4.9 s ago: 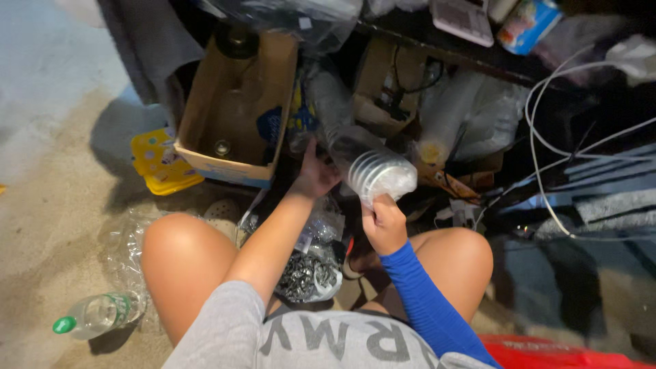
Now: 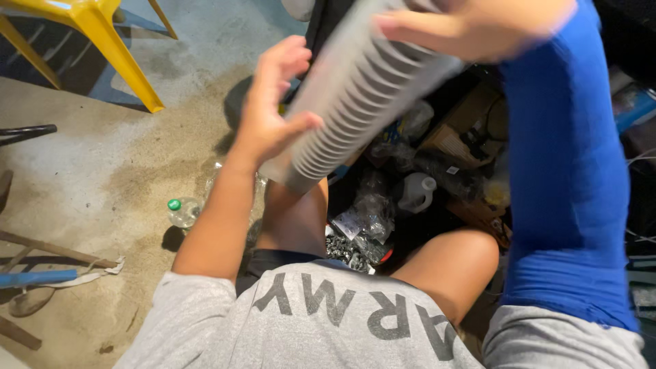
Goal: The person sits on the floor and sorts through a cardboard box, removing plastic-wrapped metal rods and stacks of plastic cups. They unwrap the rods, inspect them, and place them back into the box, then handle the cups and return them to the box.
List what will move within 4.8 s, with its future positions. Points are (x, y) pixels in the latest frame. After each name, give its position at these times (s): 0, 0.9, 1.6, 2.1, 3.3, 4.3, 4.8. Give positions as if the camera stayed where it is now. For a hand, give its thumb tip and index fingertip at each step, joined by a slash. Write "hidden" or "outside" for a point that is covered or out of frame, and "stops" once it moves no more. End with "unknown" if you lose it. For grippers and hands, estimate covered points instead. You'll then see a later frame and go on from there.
bagged stack of white paper cups: (354, 92) (262, 115) (309, 70) (390, 118) (421, 164) (336, 119) (352, 113)
left hand: (323, 122)/(294, 46) (336, 141)/(318, 107) (354, 108)/(342, 83) (381, 163)/(384, 126) (386, 195)/(398, 140) (352, 150)/(349, 122) (362, 136)/(353, 113)
right hand: (410, 34)/(442, 21) (360, 117)/(357, 111) (400, 124)/(381, 122) (397, 179)/(379, 178) (401, 185)/(380, 184) (397, 85)/(396, 93) (366, 86)/(368, 86)

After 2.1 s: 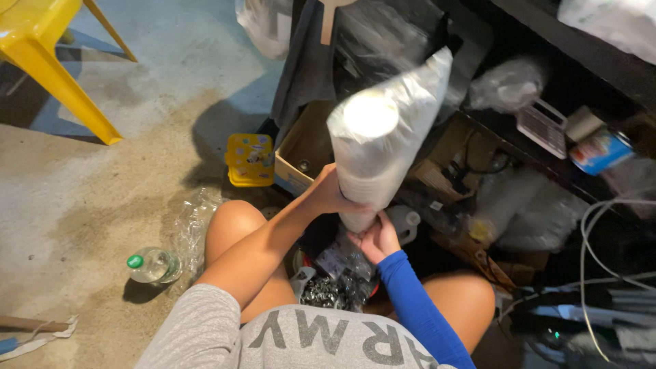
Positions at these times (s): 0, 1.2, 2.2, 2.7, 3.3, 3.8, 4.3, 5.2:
bagged stack of white paper cups: (371, 152) (405, 201) (315, 148) (329, 137) (375, 130) (360, 113) (368, 122) (369, 124)
open cardboard box with blue side: (305, 152) (305, 152) (305, 152) (305, 152) (305, 152) (305, 152) (312, 90) (303, 114)
left hand: (367, 208)/(368, 167) (375, 242)/(385, 187) (335, 188)/(330, 156) (341, 161)/(330, 138) (369, 133)/(353, 109) (366, 131)/(356, 107) (358, 153)/(367, 129) (338, 177)/(332, 179)
right hand: (380, 208)/(361, 206) (385, 216)/(363, 214) (373, 108)/(372, 116) (343, 110)/(344, 109) (384, 121)/(377, 119) (352, 114)/(350, 113) (372, 111)/(380, 107) (381, 103)/(388, 96)

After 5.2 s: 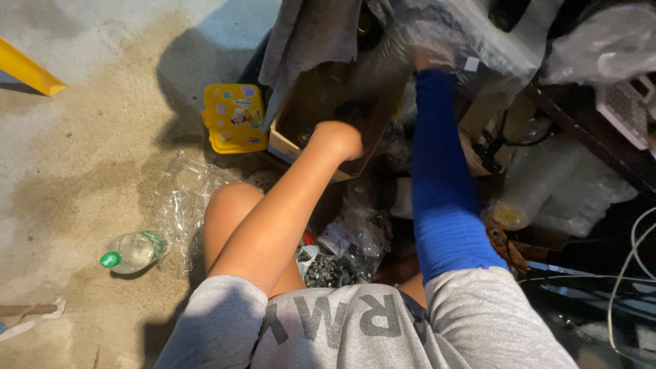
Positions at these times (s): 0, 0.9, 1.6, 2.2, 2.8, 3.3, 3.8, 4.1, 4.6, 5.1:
bagged stack of white paper cups: (395, 62) (375, 78) (388, 110) (313, 89) (308, 71) (301, 49) (258, 71) (282, 60) (294, 46) (318, 25)
open cardboard box with blue side: (330, 113) (325, 117) (327, 113) (342, 107) (347, 90) (339, 82) (325, 79) (337, 73) (344, 82) (333, 88)
left hand: (357, 151)/(349, 149) (299, 155)/(295, 163) (282, 157)/(283, 156) (280, 162)/(280, 160) (307, 122)/(309, 125) (306, 111)/(300, 106) (285, 124)/(290, 123) (298, 105)/(300, 104) (315, 98)/(315, 97) (327, 101)/(299, 93)
right hand: (415, 33)/(424, 22) (365, 77)/(395, 48) (383, 114)/(418, 98) (300, 107)/(311, 66) (297, 126)/(321, 78) (299, 106)/(324, 64) (284, 122)/(303, 75) (291, 98)/(318, 54) (297, 74)/(325, 33) (298, 67)/(309, 43)

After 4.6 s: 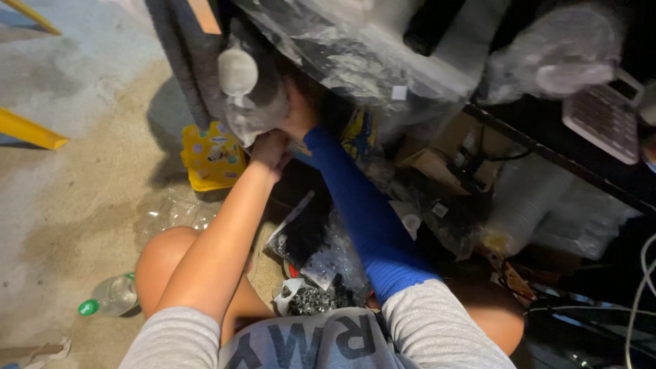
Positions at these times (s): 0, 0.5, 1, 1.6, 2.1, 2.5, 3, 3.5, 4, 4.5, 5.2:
bagged stack of white paper cups: (251, 90) (274, 67) (288, 71) stops
single clear plastic cup: hidden hidden hidden hidden hidden (353, 187) (387, 287) (423, 287) (429, 261) (438, 334) outside
sleeve of clear cups with yellow print: (518, 210) (518, 210) (518, 210) (518, 210) (518, 210) (518, 210) (518, 210) (539, 200) (630, 350) outside outside
left hand: (286, 134)/(287, 132) (298, 135)/(274, 129) (303, 121)/(303, 128) (326, 182)/(317, 173) (296, 202)/(280, 199) (340, 220)/(332, 174) (356, 296)/(368, 269) (408, 310)/(428, 267) (421, 237)/(446, 258) outside/(449, 307) outside
right hand: (265, 114)/(287, 71) (263, 107)/(274, 82) (300, 144)/(313, 113) (339, 107)/(342, 95) (311, 105)/(320, 84) (387, 221)/(386, 208) (380, 325)/(405, 254) (519, 231)/(528, 237) outside outside outside

